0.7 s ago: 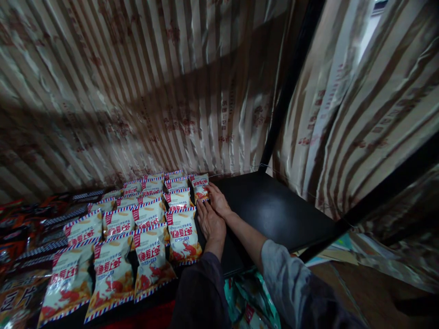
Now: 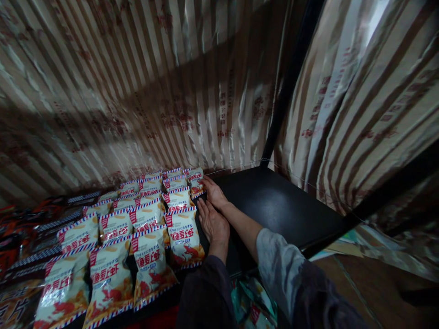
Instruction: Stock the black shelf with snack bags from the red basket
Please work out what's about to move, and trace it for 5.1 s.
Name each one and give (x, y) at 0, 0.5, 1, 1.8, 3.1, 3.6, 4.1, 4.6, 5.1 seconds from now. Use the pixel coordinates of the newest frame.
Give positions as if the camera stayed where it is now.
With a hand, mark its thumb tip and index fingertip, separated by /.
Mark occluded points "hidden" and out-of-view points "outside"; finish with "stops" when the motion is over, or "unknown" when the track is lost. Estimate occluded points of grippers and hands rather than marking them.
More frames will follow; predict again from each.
white snack bag with striped edges: hidden hidden hidden hidden (265, 315) outside outside outside outside
left hand: (213, 212)/(208, 201) (213, 212)/(205, 199) (213, 213)/(206, 201) (225, 246)/(226, 231) outside outside outside outside outside
right hand: (208, 192)/(199, 181) (206, 191)/(198, 181) (212, 193)/(203, 182) (227, 237)/(216, 231) (282, 310)/(270, 292) outside outside outside outside

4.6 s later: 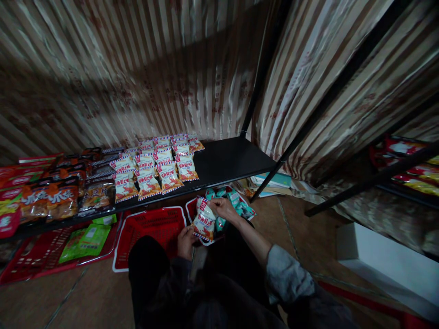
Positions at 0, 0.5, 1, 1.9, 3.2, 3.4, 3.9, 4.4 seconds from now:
white snack bag with striped edges: (204, 220) (205, 222) (205, 222) (202, 217) (203, 198) (203, 198) (200, 193) (198, 187)
left hand: (195, 224)/(195, 227) (198, 218)/(198, 213) (202, 216)/(202, 216) (197, 209)/(197, 211) (198, 210)/(194, 209) (197, 211)/(193, 210) (195, 209)/(190, 208) (196, 205)/(193, 203)
right hand: (208, 202)/(213, 212) (205, 202)/(210, 211) (202, 202)/(207, 211) (203, 196)/(202, 202) (212, 178)/(209, 182) (212, 177)/(209, 181) (212, 178)/(208, 177) (207, 198)/(204, 184)

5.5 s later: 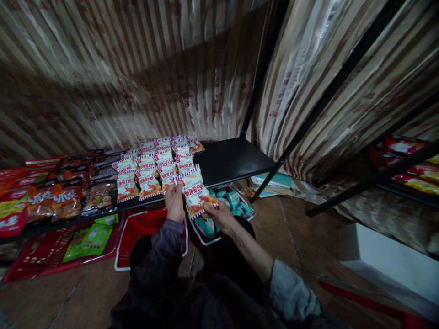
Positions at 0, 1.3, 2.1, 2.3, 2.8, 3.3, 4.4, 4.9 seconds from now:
white snack bag with striped edges: (196, 192) (191, 196) (201, 205) (201, 204) (195, 201) (190, 196) (207, 183) (212, 176)
left hand: (183, 180)/(182, 186) (184, 190)/(187, 187) (195, 202)/(199, 197) (194, 201)/(198, 198) (189, 196)/(191, 195) (186, 192)/(186, 192) (196, 195)/(193, 190) (209, 191)/(204, 191)
right hand: (204, 206)/(203, 199) (200, 219)/(197, 202) (205, 184)/(204, 186) (205, 183)/(204, 186) (200, 188)/(202, 180) (200, 198)/(201, 183) (212, 193)/(210, 185) (219, 187)/(216, 183)

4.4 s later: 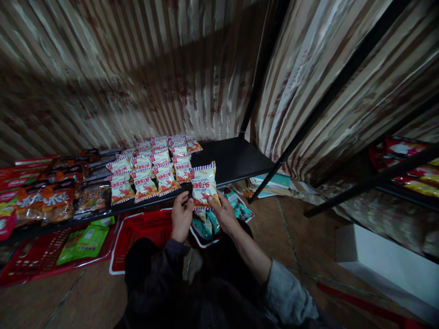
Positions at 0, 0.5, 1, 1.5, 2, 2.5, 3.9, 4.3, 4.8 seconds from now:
white snack bag with striped edges: (204, 186) (208, 181) (210, 157) (203, 148) (199, 147) (196, 146) stops
left hand: (192, 198)/(189, 193) (206, 194)/(201, 194) (209, 176)/(206, 166) (203, 161)/(200, 155) (203, 159)/(200, 154) (202, 159)/(201, 155) (205, 160)/(205, 157) (210, 186)/(211, 180) unknown
right hand: (209, 196)/(207, 187) (216, 190)/(213, 186) (216, 164)/(215, 162) (209, 154)/(207, 153) (206, 152)/(204, 151) (203, 152)/(202, 150) (205, 155)/(207, 148) (212, 170)/(208, 165) (208, 212)/(204, 208)

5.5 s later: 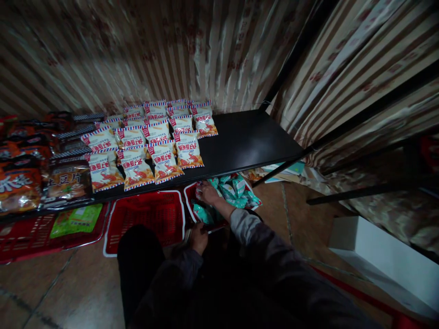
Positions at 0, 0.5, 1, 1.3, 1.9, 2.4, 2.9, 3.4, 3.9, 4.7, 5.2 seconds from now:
white snack bag with striped edges: (202, 190) (203, 194) (208, 206) (210, 204) (207, 213) (203, 204) (208, 207) (205, 212) (196, 200) (200, 196) (201, 206)
left hand: (205, 233)/(207, 225) (206, 236)/(207, 231) (196, 213)/(198, 212) (198, 215)/(198, 213) (206, 229)/(205, 210) (200, 220)/(200, 203) (196, 211)/(198, 207) (196, 197)/(194, 193) (183, 187)/(182, 186) (183, 187)/(184, 186) (193, 180)/(187, 177)
right hand: (200, 193)/(196, 189) (204, 201)/(198, 198) (215, 206)/(210, 202) (223, 203)/(217, 200) (215, 202)/(208, 185) (212, 198)/(205, 183) (212, 197)/(209, 185) (210, 206)/(205, 189) (208, 213)/(202, 191) (211, 221)/(207, 193) (216, 226)/(209, 198)

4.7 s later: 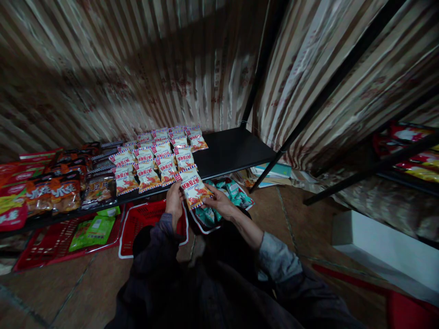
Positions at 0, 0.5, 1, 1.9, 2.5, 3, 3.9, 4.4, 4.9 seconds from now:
white snack bag with striped edges: (194, 187) (195, 193) (195, 196) (201, 187) (195, 188) (193, 186) (186, 165) (196, 161) (207, 167)
left hand: (182, 181)/(183, 182) (187, 174)/(184, 175) (189, 176)/(185, 176) (192, 174)/(192, 177) (184, 176)/(183, 179) (182, 172)/(182, 177) (178, 154)/(177, 160) (184, 154)/(186, 156) (195, 162)/(190, 163)
right hand: (202, 201)/(200, 186) (205, 204)/(201, 189) (206, 207)/(203, 198) (212, 202)/(207, 201) (206, 208)/(198, 208) (202, 202)/(197, 203) (195, 181)/(190, 181) (206, 175)/(206, 174) (214, 180)/(215, 178)

